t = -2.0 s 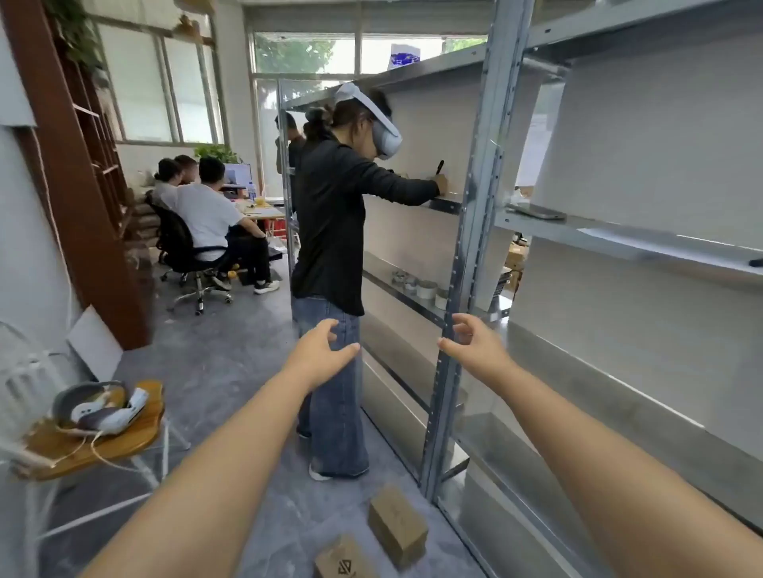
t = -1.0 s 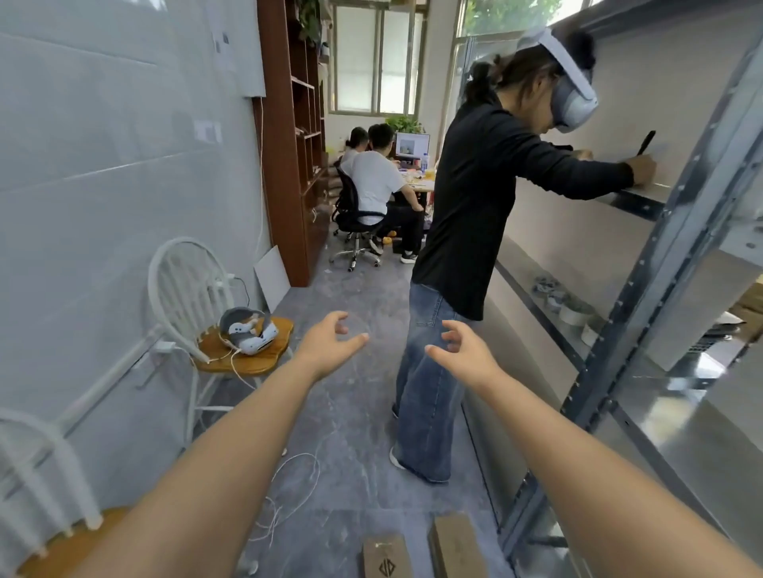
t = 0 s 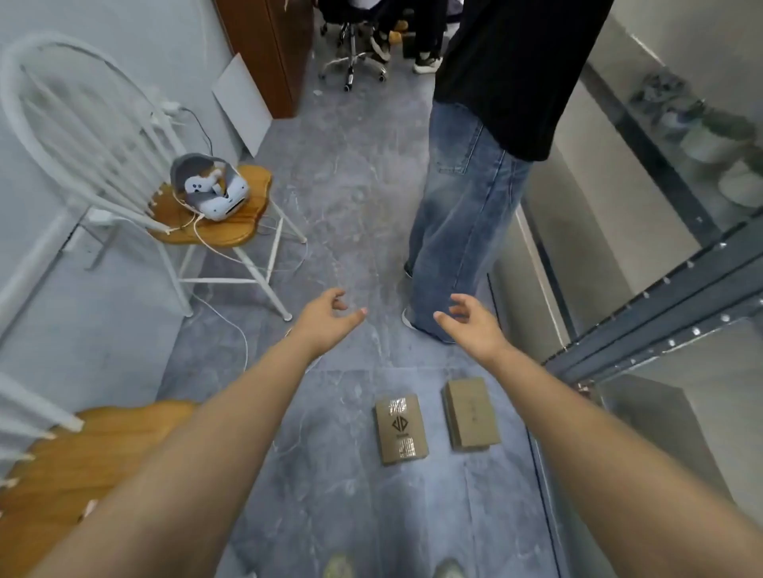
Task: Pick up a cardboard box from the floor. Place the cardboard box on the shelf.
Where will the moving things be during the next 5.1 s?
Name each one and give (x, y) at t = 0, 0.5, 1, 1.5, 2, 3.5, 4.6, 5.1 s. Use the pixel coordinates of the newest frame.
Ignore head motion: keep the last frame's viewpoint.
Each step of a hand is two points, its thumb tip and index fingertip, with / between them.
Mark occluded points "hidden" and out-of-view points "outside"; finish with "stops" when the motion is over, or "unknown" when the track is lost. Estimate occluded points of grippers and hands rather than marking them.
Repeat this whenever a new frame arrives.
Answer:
cardboard box with black logo and 7786 label: (401, 429) (401, 429) (401, 429) (401, 429) (400, 424) outside hidden hidden
left hand: (366, 307)/(343, 291) (369, 368)/(354, 356) (379, 416)/(367, 406) (384, 426)/(370, 420) (392, 431)/(389, 424) outside unknown
right hand: (434, 312)/(451, 296) (429, 367)/(440, 355) (419, 417)/(429, 405) (414, 428)/(426, 416) (411, 432)/(414, 428) outside unknown

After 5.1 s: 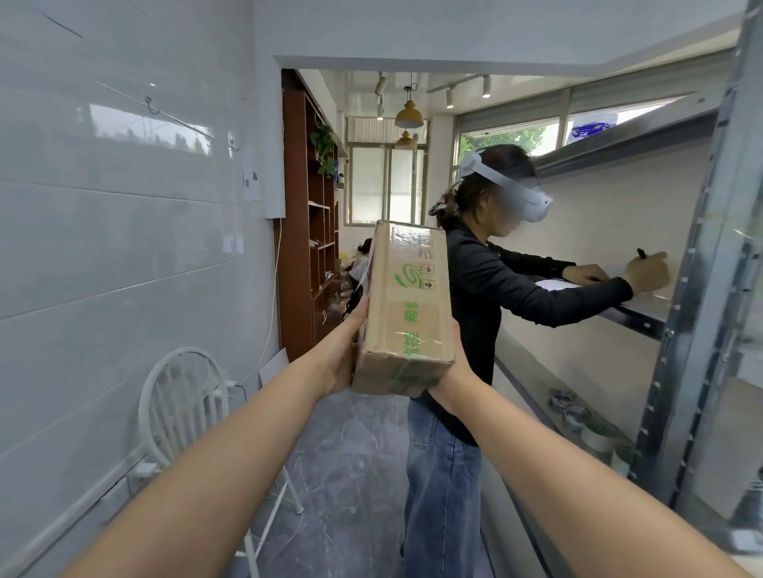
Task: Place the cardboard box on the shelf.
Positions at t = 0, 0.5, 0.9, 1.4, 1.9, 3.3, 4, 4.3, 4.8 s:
cardboard box with black logo and 7786 label: (405, 310) (408, 324) (426, 336) (471, 344) (570, 362) hidden hidden hidden hidden
left hand: (368, 295)/(399, 318) (386, 315)/(380, 323) (365, 323)/(384, 327) (407, 316)/(437, 315) (523, 325)/(550, 340) unknown
right hand: (430, 308)/(409, 320) (451, 313)/(427, 319) (479, 331)/(480, 314) (515, 323)/(495, 339) (635, 360)/(602, 371) unknown

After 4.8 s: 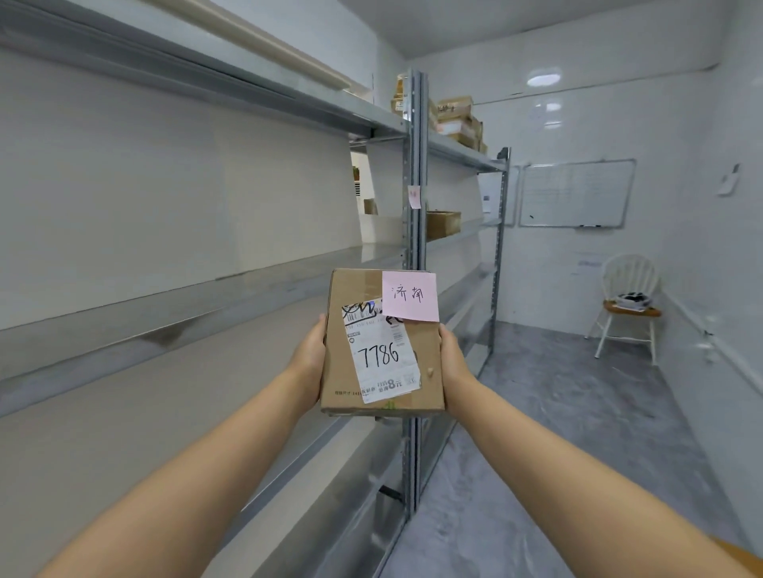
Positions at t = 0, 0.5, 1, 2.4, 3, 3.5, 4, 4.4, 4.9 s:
cardboard box with black logo and 7786 label: (383, 342) (455, 313) (482, 290) (414, 207) (390, 207) (383, 215) (388, 224) (388, 228) (385, 234)
left hand: (326, 317)/(359, 331) (405, 294)/(435, 305) (442, 273)/(465, 281) (380, 199)/(392, 201) (367, 200)/(354, 205) (353, 209)/(328, 215) (348, 215)/(356, 218) (350, 221)/(360, 225) (349, 225)/(360, 232)
right hand: (427, 322)/(401, 333) (490, 300)/(469, 310) (502, 280)/(485, 290) (402, 201)/(401, 209) (395, 203)/(381, 204) (381, 215)/(372, 217) (382, 210)/(379, 221) (381, 213)/(377, 221) (379, 219)/(375, 227)

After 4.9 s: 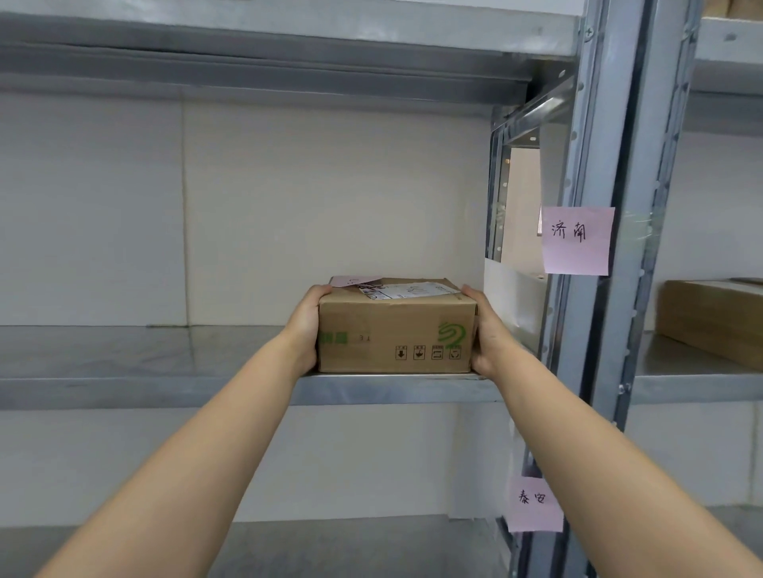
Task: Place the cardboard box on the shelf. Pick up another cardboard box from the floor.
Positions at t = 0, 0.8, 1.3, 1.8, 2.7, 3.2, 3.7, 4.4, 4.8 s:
left hand: (337, 287)/(353, 308) (310, 285)/(351, 301) (288, 236)/(296, 248) (174, 208)/(188, 224) unknown
right hand: (461, 284)/(439, 301) (475, 287)/(445, 301) (476, 239)/(458, 238) (366, 201)/(351, 202) outside outside outside outside outside

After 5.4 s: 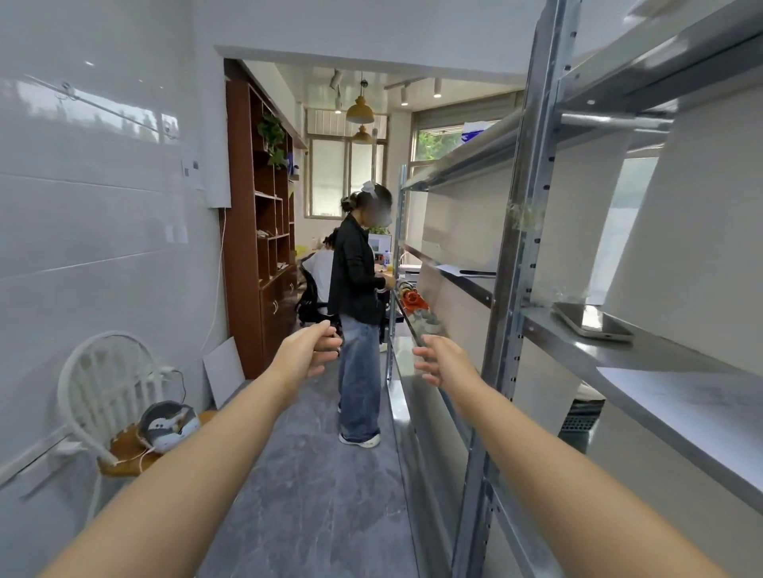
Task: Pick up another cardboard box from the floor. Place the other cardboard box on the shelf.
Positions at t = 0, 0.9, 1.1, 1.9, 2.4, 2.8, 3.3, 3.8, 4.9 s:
taller cardboard box with green lettering and barcode label: outside outside outside outside outside outside (352, 532) (357, 386) (346, 286)
left hand: (327, 323)/(340, 332) (341, 370)/(345, 375) (337, 415)/(341, 420) outside outside outside (344, 513)/(339, 520) (335, 365)/(346, 370) (329, 283)/(322, 291)
right hand: (424, 338)/(419, 339) (396, 383)/(393, 385) (393, 426)/(391, 428) outside outside outside (363, 544)/(369, 531) (369, 395)/(374, 382) (377, 295)/(377, 286)

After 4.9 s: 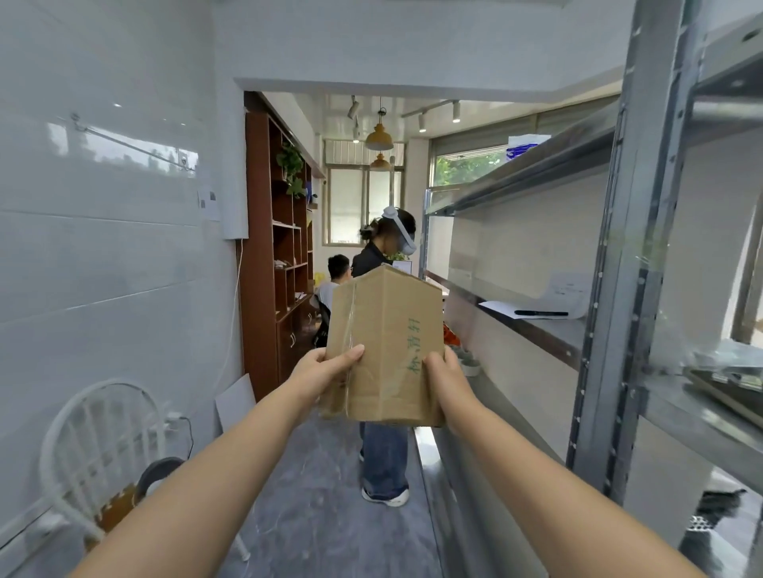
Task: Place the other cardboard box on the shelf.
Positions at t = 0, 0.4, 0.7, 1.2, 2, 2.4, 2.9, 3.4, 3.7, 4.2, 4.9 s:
taller cardboard box with green lettering and barcode label: (384, 347) (379, 321) (394, 315) (382, 309) (410, 312) (418, 317) (425, 338) (664, 455) hidden hidden hidden
left hand: (363, 346)/(351, 353) (328, 310)/(339, 317) (343, 303)/(340, 315) (349, 316)/(353, 321) (379, 300)/(399, 310) (395, 307)/(417, 321) (430, 335)/(441, 349) (615, 399)/(646, 456) unknown
right hand: (427, 358)/(424, 343) (403, 305)/(419, 300) (431, 295)/(407, 303) (429, 317)/(427, 303) (442, 325)/(431, 327) (460, 317)/(439, 322) (505, 349)/(479, 356) outside/(750, 483) unknown

